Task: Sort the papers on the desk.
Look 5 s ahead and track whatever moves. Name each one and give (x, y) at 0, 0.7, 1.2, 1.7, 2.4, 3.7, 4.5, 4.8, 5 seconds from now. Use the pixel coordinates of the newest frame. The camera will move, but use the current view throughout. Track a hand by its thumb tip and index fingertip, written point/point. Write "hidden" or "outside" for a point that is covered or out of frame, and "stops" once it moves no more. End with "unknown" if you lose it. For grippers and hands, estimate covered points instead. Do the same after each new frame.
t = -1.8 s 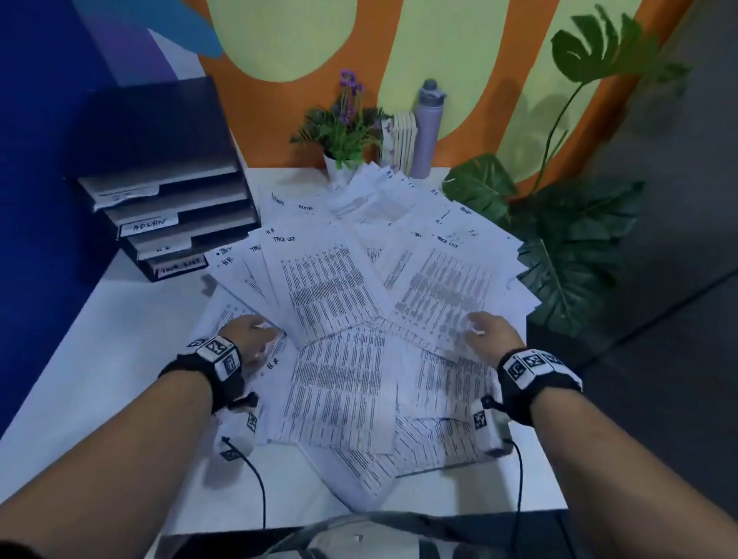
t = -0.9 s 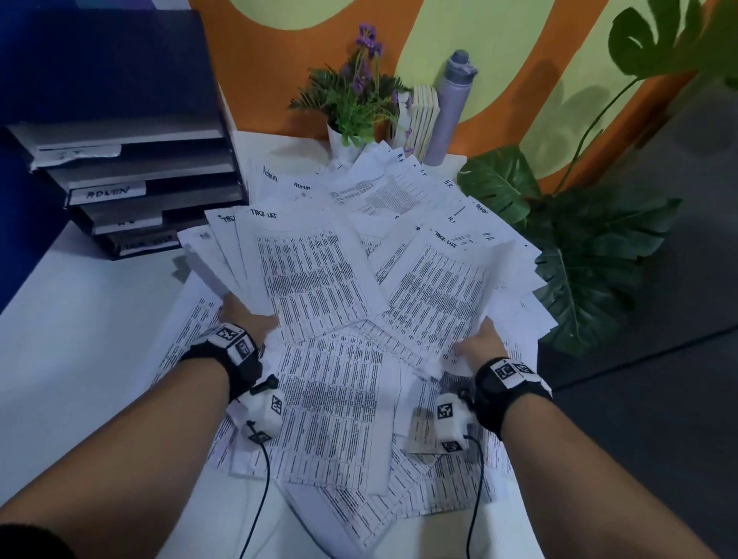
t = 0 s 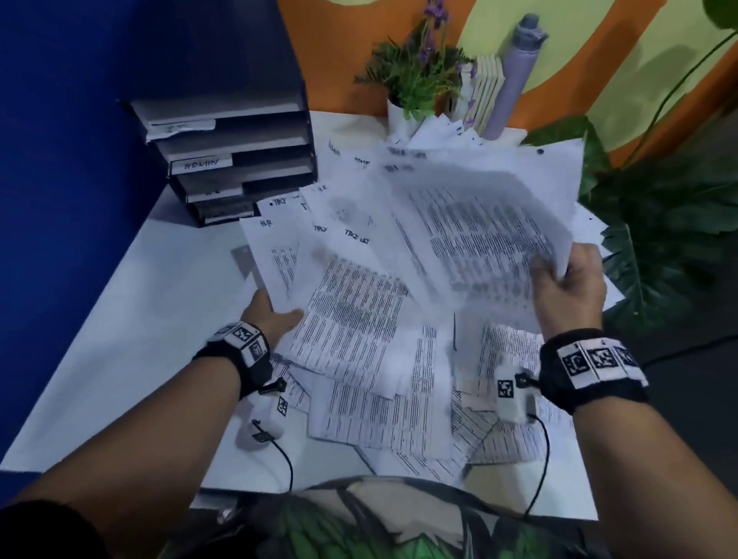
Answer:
first stack of printed papers: (340, 305) (373, 332) (304, 287) (267, 243) (347, 318) (319, 349) (281, 285) (220, 212) (276, 278)
bunch of H.R. sheets: hidden (529, 329) (506, 329) (476, 345) (517, 318) (494, 353) (486, 289) (462, 240) (427, 259)
left hand: (304, 313)/(280, 295) (328, 322)/(312, 317) (247, 288)/(245, 273) (223, 270)/(206, 256) (290, 320)/(275, 312) (259, 336)/(263, 317) (213, 284)/(217, 281) (153, 247)/(143, 257) (211, 279)/(187, 270)
right hand: (536, 257)/(539, 265) (435, 346)/(436, 315) (516, 348)/(541, 320) (502, 334)/(541, 315) (483, 333)/(488, 336) (544, 328)/(551, 331) (544, 275)/(550, 254) (518, 218)/(524, 215) (463, 255)/(470, 256)

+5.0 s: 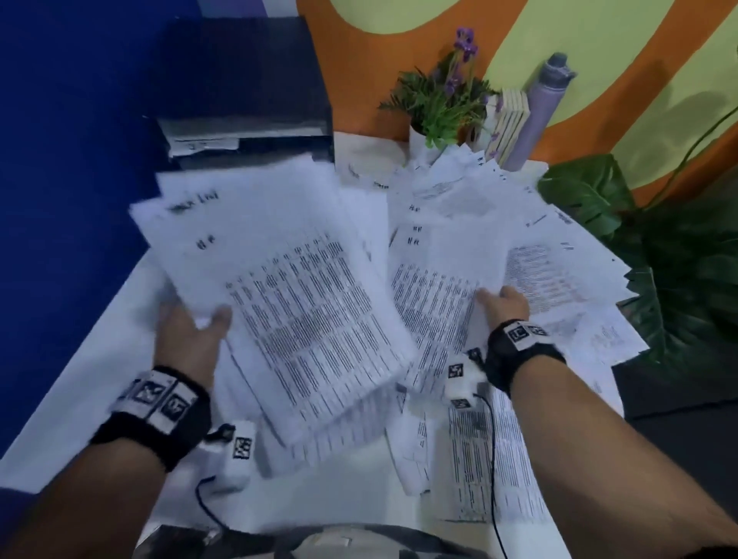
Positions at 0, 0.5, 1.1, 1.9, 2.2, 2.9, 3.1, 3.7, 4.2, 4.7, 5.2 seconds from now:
first stack of printed papers: (288, 305) (327, 368) (349, 381) (361, 331) (346, 262) (368, 358) (369, 350) (359, 349) (346, 330) (254, 328) (205, 345)
bunch of H.R. sheets: (444, 294) (427, 256) (396, 295) hidden hidden hidden hidden hidden hidden hidden hidden
left hand: (223, 303)/(198, 291) (267, 358)/(242, 338) (283, 358)/(272, 327) (292, 333)/(287, 299) (298, 311)/(274, 319) (312, 357)/(284, 310) (316, 345)/(299, 300) (320, 327)/(291, 286) (292, 315)/(283, 292) (197, 369)/(188, 351) (244, 330)/(211, 292)
right hand: (482, 291)/(488, 293) (465, 266)/(458, 256) (520, 272)/(499, 228) (420, 350)/(458, 314) (438, 337)/(458, 296) (443, 364)/(474, 284) (422, 361)/(436, 309) (442, 316)/(432, 261) (407, 349)/(416, 317) (398, 337)/(389, 313) (446, 363)/(446, 349)

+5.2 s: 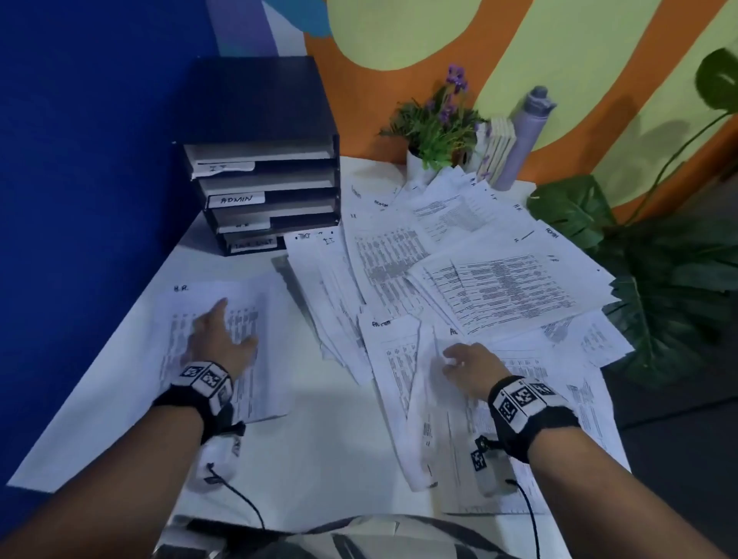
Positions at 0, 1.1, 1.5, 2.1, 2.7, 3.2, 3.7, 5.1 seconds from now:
first stack of printed papers: (219, 349) (200, 357) stops
second stack of printed papers: (386, 263) (386, 263) (386, 263) (380, 318) (417, 382) (462, 341) (377, 347) (393, 377)
bunch of H.R. sheets: (507, 288) (507, 288) (507, 288) (494, 328) (528, 456) (546, 447) (545, 358) hidden
left hand: (255, 336)/(224, 300) (345, 373)/(315, 336) (317, 401)/(274, 348) (337, 346)/(332, 353) (364, 367)/(364, 368) (414, 329)/(414, 332) (320, 349)/(307, 347) (334, 376)/(316, 365)
right hand: (445, 364)/(444, 352) (490, 395)/(490, 369) (512, 392)/(512, 388) (539, 348)/(537, 349) (566, 436)/(580, 441) (593, 424)/(598, 407) (585, 368)/(594, 370) (460, 365)/(461, 361)

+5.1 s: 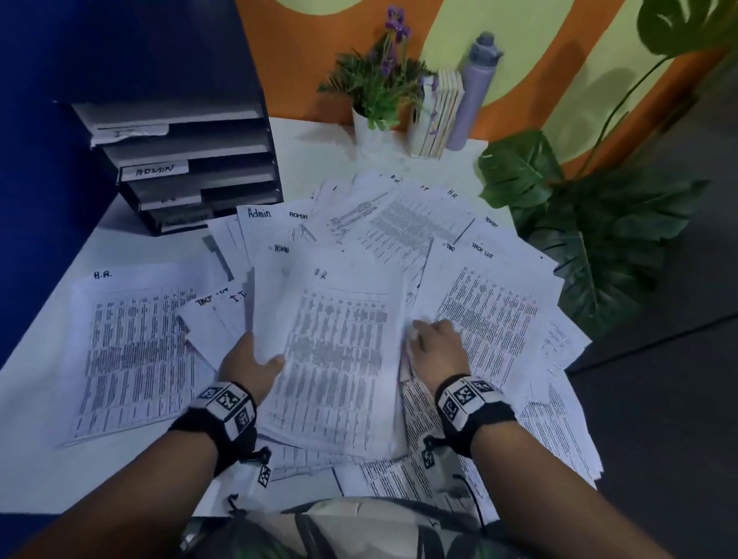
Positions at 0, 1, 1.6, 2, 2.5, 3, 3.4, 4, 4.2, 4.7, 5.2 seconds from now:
second stack of printed papers: (334, 352) (329, 344) (331, 344) (341, 350) (345, 237) (347, 290) (334, 288) (334, 292) (339, 278) (323, 273) (227, 270)
bunch of task list and admin sheets: (484, 311) (473, 321) (463, 173) hidden hidden hidden hidden hidden hidden hidden hidden
left hand: (282, 355)/(263, 345) (285, 346)/(251, 343) (272, 360)/(251, 341) (281, 326)/(263, 337) (276, 295)/(266, 267) (289, 288)/(264, 257) (283, 278)/(270, 260) (270, 261)/(273, 265) (282, 263)/(269, 246) (270, 300)/(264, 281) (183, 346)/(172, 333)
right hand: (411, 332)/(414, 327) (520, 318)/(519, 319) (556, 208)/(528, 187) (410, 319)/(419, 276) (408, 271)/(431, 237) (413, 301)/(445, 236) (395, 241)/(381, 162) (405, 256)/(446, 165) (409, 290)/(426, 228) (370, 300)/(376, 289) (268, 296)/(270, 295)

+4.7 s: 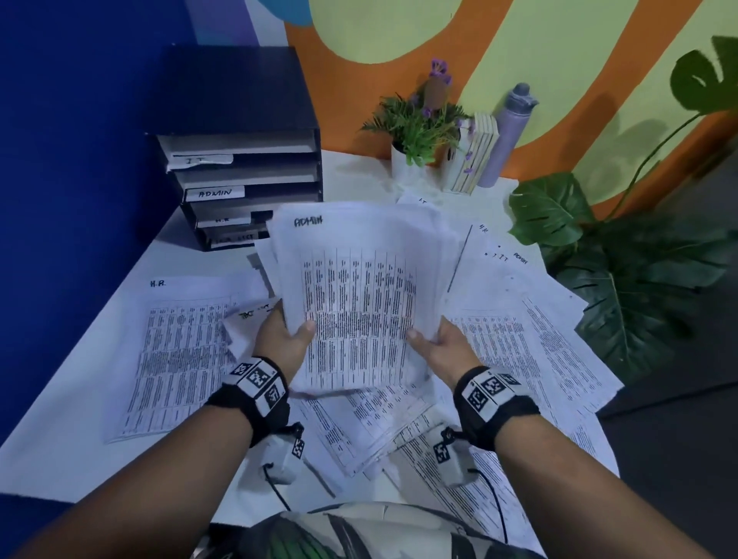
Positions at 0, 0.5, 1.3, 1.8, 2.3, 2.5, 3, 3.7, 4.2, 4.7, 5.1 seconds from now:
second stack of printed papers: (360, 297) (271, 288) (178, 350) stops
third stack of printed papers: hidden hidden (341, 370) (345, 376) (369, 359) (412, 317) (500, 370) (505, 370) (475, 414) (493, 366) (424, 335)
bunch of admin sheets: hidden hidden (303, 263) (303, 263) (303, 273) (304, 277) (304, 285) (304, 327) (285, 309) stops
left hand: (312, 319)/(307, 301) (228, 356)/(219, 343) (201, 413)/(201, 421) (295, 393)/(275, 404) (333, 373)/(325, 332) (368, 327)/(354, 299) (325, 334)/(294, 314) (341, 370)/(335, 369) (370, 285)/(358, 300) (357, 312)/(317, 307) (340, 401)/(329, 375)
right hand: (406, 327)/(412, 317) (312, 315)/(313, 314) (400, 354)/(403, 324) (402, 377)/(404, 338) (420, 366)/(426, 345) (461, 347)/(458, 327) (556, 376)/(558, 375) (561, 373)/(555, 360) (537, 390)/(530, 375) (549, 373)/(543, 346) (476, 345)/(485, 335)

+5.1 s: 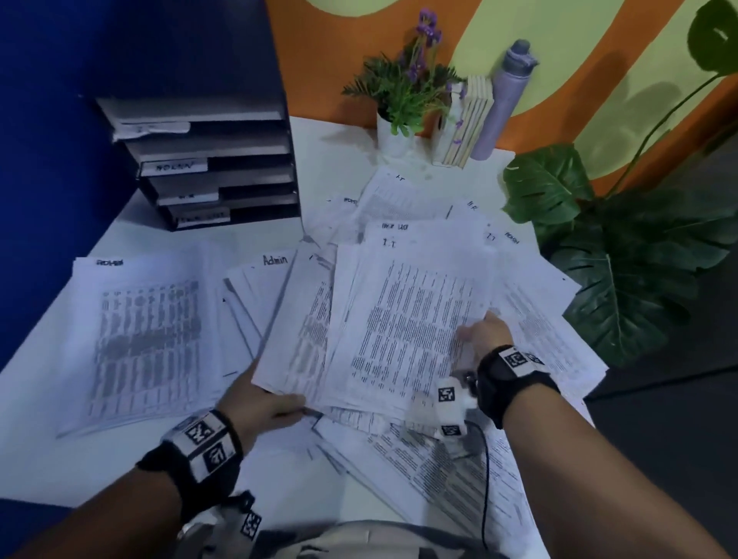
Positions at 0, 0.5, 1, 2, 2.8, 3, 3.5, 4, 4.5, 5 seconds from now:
third stack of printed papers: (404, 323) (370, 352) (388, 365) (418, 346) (387, 351) (391, 354) (370, 359) (367, 363) stops
bunch of admin sheets: (259, 297) (259, 297) (270, 302) (253, 180) hidden hidden hidden hidden hidden hidden
bunch of task list sheets: hidden hidden hidden hidden hidden hidden (488, 357) (493, 341) (491, 241) hidden
left hand: (307, 395)/(299, 366) (294, 350)/(285, 334) (288, 344)/(280, 347) (185, 226)/(181, 213) (344, 335)/(308, 309) (343, 349)/(318, 313) (323, 354)/(293, 331) (326, 355)/(295, 332) (309, 357)/(276, 330) (317, 332)/(288, 322)
right hand: (459, 333)/(470, 321) (433, 344)/(434, 345) (448, 356)/(449, 359) (469, 336)/(479, 320) (430, 336)/(441, 320) (436, 337)/(442, 330) (500, 341)/(509, 334) (525, 322)/(535, 320) (552, 258)/(555, 256) (418, 364)/(429, 336)

